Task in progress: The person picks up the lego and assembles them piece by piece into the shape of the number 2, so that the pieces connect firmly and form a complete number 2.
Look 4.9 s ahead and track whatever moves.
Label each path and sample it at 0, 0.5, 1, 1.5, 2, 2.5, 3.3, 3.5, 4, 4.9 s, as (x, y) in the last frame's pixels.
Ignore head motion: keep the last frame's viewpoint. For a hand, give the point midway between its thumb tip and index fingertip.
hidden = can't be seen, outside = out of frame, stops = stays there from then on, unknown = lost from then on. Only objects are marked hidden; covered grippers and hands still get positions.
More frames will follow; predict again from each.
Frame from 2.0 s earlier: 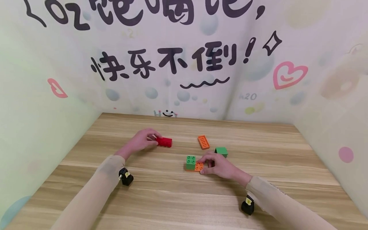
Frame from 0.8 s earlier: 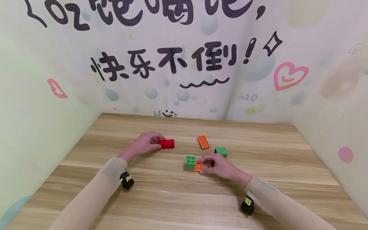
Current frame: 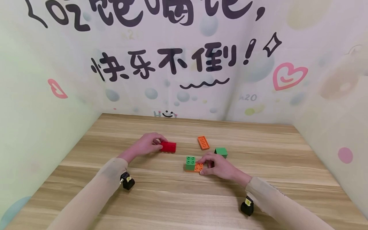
red rectangular lego brick: (168, 147) (168, 146) (169, 147) (169, 147) (169, 147) (168, 145) (169, 143) (171, 143) (178, 143) (189, 146)
left hand: (164, 144) (165, 142) (165, 142) (169, 144) (168, 147) (167, 144) (168, 143) (169, 143) (176, 142) (187, 146)

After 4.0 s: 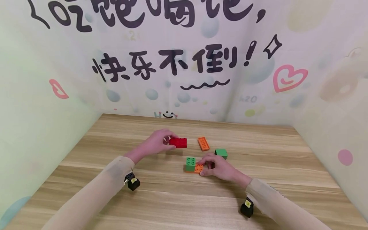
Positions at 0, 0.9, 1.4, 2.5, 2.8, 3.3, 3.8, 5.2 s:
red rectangular lego brick: (178, 143) (189, 147) (193, 152) (196, 158) stops
left hand: (176, 143) (187, 147) (191, 152) (194, 159) stops

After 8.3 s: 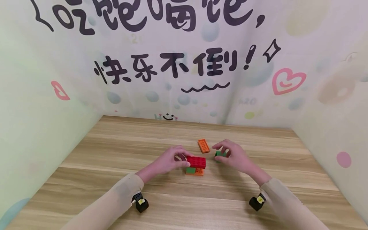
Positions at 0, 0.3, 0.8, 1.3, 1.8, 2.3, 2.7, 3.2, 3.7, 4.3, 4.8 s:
green square lego brick: (220, 155) (220, 155) (221, 157) (222, 156) (223, 157) (222, 153) (221, 151) (220, 150) (217, 151) (212, 152) (207, 155)
right hand: (213, 154) (219, 151) (222, 154) (222, 156) (223, 157) (223, 153) (221, 151) (219, 149) (216, 149) (211, 151) (205, 154)

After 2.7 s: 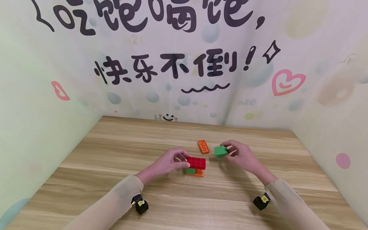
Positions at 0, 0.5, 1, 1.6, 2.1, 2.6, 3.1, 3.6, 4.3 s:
green square lego brick: (221, 151) (220, 150) (217, 151) (213, 152) (208, 155) (205, 157) (203, 157) stops
right hand: (221, 152) (219, 150) (216, 150) (211, 151) (205, 154) (202, 156) stops

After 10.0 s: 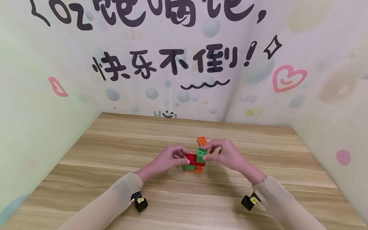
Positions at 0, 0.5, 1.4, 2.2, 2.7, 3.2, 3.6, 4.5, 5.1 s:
flat orange lego plate: (202, 142) (202, 142) (202, 142) (202, 142) (203, 143) (205, 144) (208, 148) (211, 151) (213, 153)
right hand: (201, 155) (201, 154) (200, 152) (203, 136) (203, 141) (205, 147) (210, 149) (210, 152) (212, 155)

